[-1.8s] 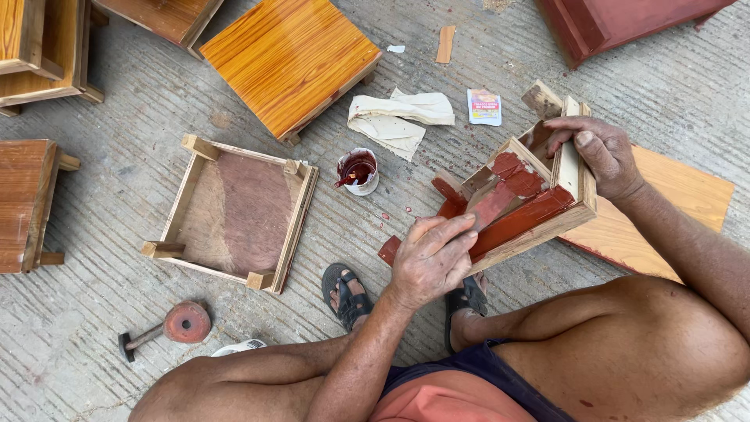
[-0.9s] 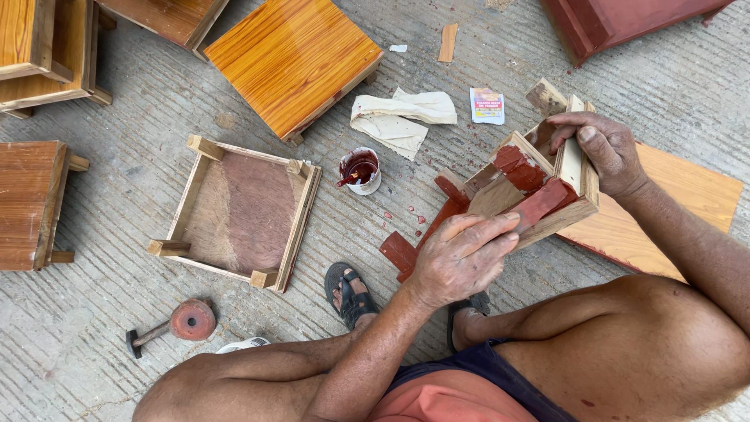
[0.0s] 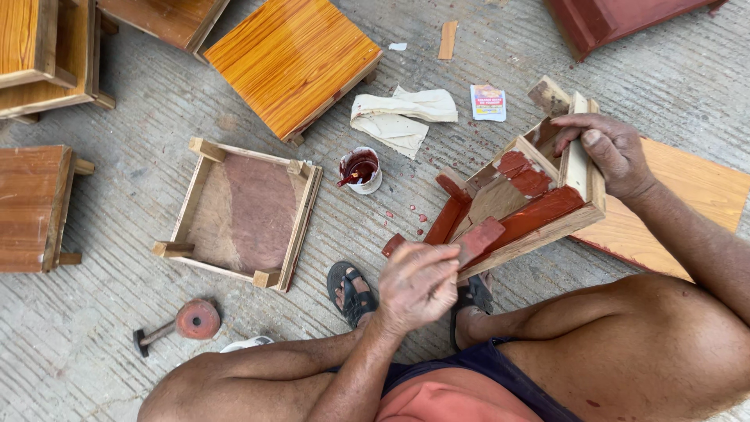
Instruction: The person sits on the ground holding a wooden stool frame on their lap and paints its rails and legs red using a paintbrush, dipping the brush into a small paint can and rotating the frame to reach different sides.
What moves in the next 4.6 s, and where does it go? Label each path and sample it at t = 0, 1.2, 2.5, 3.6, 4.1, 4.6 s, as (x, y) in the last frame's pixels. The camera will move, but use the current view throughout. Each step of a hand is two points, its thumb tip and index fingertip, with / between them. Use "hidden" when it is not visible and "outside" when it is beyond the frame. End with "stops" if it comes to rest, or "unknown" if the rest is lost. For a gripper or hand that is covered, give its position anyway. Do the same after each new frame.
partly red-painted wooden stool frame: (513, 197) (566, 209) (571, 205) (568, 207) (530, 188) (528, 192)
flat paint-covered scraper strip: (476, 243) (564, 208) (571, 203) (575, 195) (533, 206) (523, 187)
left hand: (455, 269)/(455, 262) (524, 244)/(533, 229) (530, 231)/(542, 220) (540, 235)/(550, 208) (499, 235)/(501, 216) (493, 223)/(499, 202)
right hand: (588, 133)/(558, 123) (728, 157)/(648, 148) (737, 157)/(660, 146) (723, 156)/(650, 146) (617, 128)/(573, 125) (602, 126)/(565, 124)

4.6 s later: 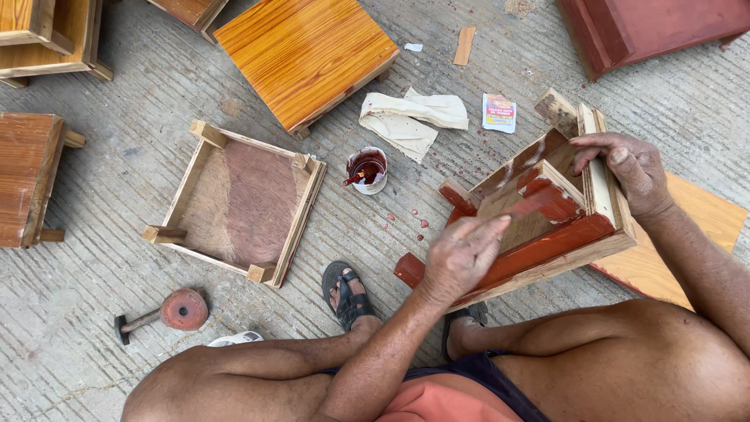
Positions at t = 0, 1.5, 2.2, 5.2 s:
partly red-painted wooden stool frame: (533, 209) (521, 211) (516, 214) (535, 223)
flat paint-covered scraper strip: (530, 204) (516, 223) (457, 179) hidden
left hand: (496, 237)/(504, 216) (492, 248)/(500, 232) (453, 213)/(454, 195) (381, 172)/(375, 160)
right hand: (616, 150)/(577, 144) (582, 149)/(546, 145) (584, 148)/(549, 144) (649, 166)/(620, 161)

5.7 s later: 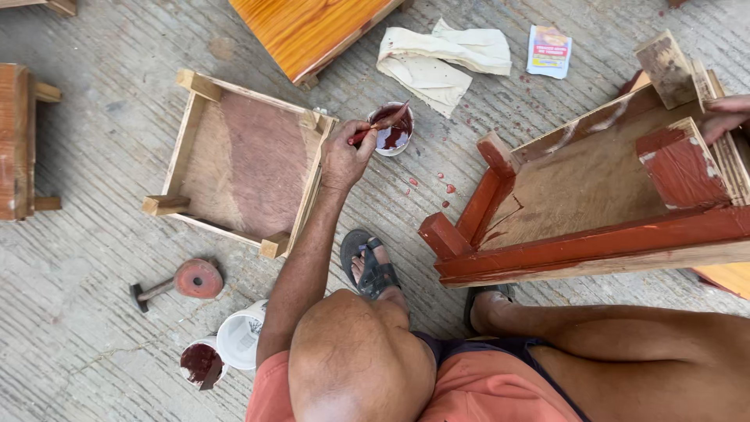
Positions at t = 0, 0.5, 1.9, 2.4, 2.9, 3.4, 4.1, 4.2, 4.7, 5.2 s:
partly red-painted wooden stool frame: (598, 188) (613, 190) (557, 178) (548, 181) (540, 190) (535, 190) (530, 187) (535, 188) (534, 187) (535, 178)
red-handled paintbrush: (379, 124) (367, 122) (400, 133) (437, 129) (512, 119) (486, 114) (525, 132) (489, 125) (490, 181) (444, 141)
left hand: (376, 124)/(368, 121) (364, 128)/(360, 121) (349, 155)/(357, 132) (411, 139)/(406, 118) (519, 94)/(500, 89) (511, 77)/(492, 82) (538, 98)/(513, 99) (512, 98)/(491, 98) (489, 192)/(506, 170) (451, 164)/(460, 147)
right hand: (727, 121)/(681, 114) outside/(702, 111) (658, 102)/(619, 98) (627, 112)/(594, 102) (588, 126)/(559, 116) (570, 131)/(546, 118) (568, 132)/(542, 119) (570, 134)/(544, 118) (590, 118)/(562, 110) (622, 107)/(588, 99)

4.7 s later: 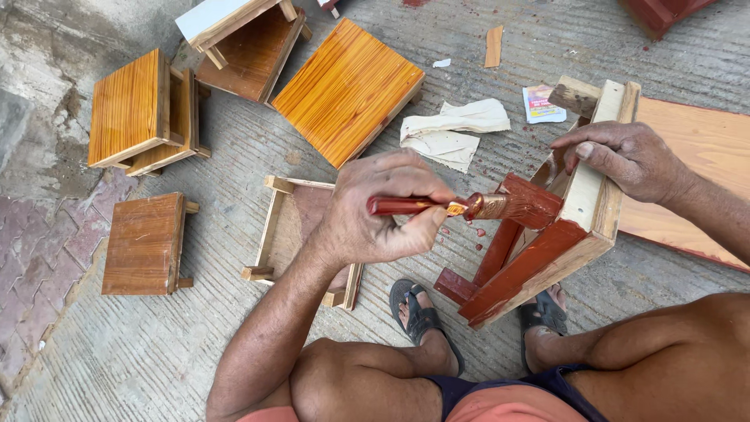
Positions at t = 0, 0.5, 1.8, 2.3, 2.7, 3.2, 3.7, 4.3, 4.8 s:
partly red-painted wooden stool frame: (551, 217) (553, 209) (563, 209) (563, 207) (567, 210) (578, 210) (624, 224) (627, 214) (636, 213)
red-handled paintbrush: (457, 207) (426, 186) (483, 198) (432, 174) (445, 169) (476, 148) (557, 174) (519, 153) (520, 136)
left hand: (445, 213)/(449, 195) (426, 200)/(424, 187) (475, 212)/(480, 192) (436, 189)/(434, 170) (435, 174)/(437, 158) (450, 138)/(450, 136) (552, 186)/(557, 168) (498, 134)/(508, 133) (495, 125)/(508, 128)
right hand: (580, 149)/(559, 147) (608, 134)/(582, 133) (616, 133)/(588, 135) (623, 131)/(596, 133) (632, 132)/(605, 135) (652, 134)/(623, 135) (746, 143)/(706, 143) outside/(730, 135) outside/(749, 136)

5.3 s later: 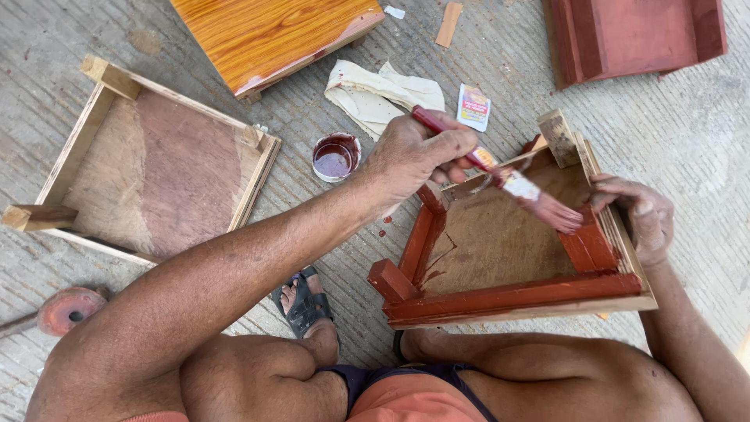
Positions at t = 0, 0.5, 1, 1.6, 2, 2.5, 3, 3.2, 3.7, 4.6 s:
partly red-painted wooden stool frame: (516, 232) (489, 230) (497, 252) (499, 253) (481, 245) (477, 244) (475, 231) (475, 220) (479, 212) (477, 208)
red-handled paintbrush: (492, 166) (433, 154) (545, 233) (527, 243) (535, 238) (539, 243) (532, 287) (519, 282) (474, 303) (472, 298)
left hand: (459, 136)/(462, 142) (386, 100)/(410, 115) (556, 245)/(536, 233) (542, 250)/(525, 236) (542, 257)/(529, 233) (560, 262)/(531, 243) (521, 298)/(526, 266) (498, 317)/(521, 282) (460, 345)/(467, 318) (459, 336)/(454, 314)
right hand: (646, 207)/(600, 191) (567, 181)/(536, 172) (569, 197)/(538, 183) (574, 193)/(539, 181) (551, 183)/(523, 173) (528, 189)/(501, 180) (530, 177)/(503, 169) (535, 167)/(506, 159) (544, 158)/(515, 151) (543, 154)/(513, 150)

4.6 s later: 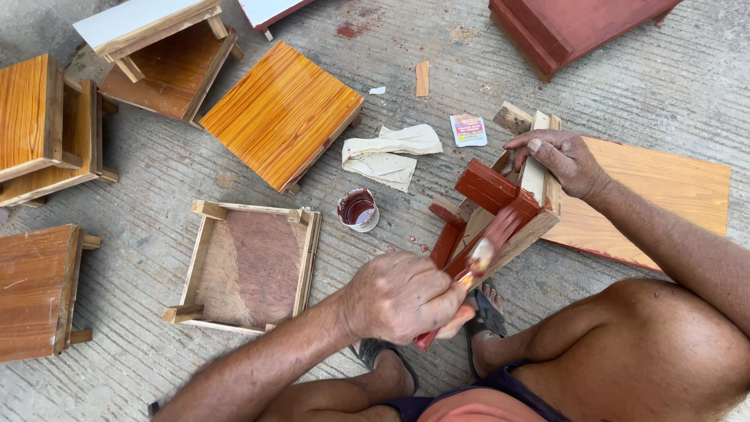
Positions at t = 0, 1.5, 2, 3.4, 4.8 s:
partly red-painted wooden stool frame: (498, 211) (472, 224) (472, 226) (488, 211) (448, 219)
red-handled paintbrush: (466, 277) (479, 195) (453, 230) (350, 243) (451, 218)
left hand: (468, 314)/(452, 293) (511, 200)/(471, 203) (481, 236)/(451, 239) (347, 234)/(343, 232) (470, 210)/(463, 213)
right hand: (533, 143)/(511, 150) (486, 158)/(464, 149) (478, 169)/(456, 162) (482, 207)/(479, 196) (488, 143)/(506, 93)

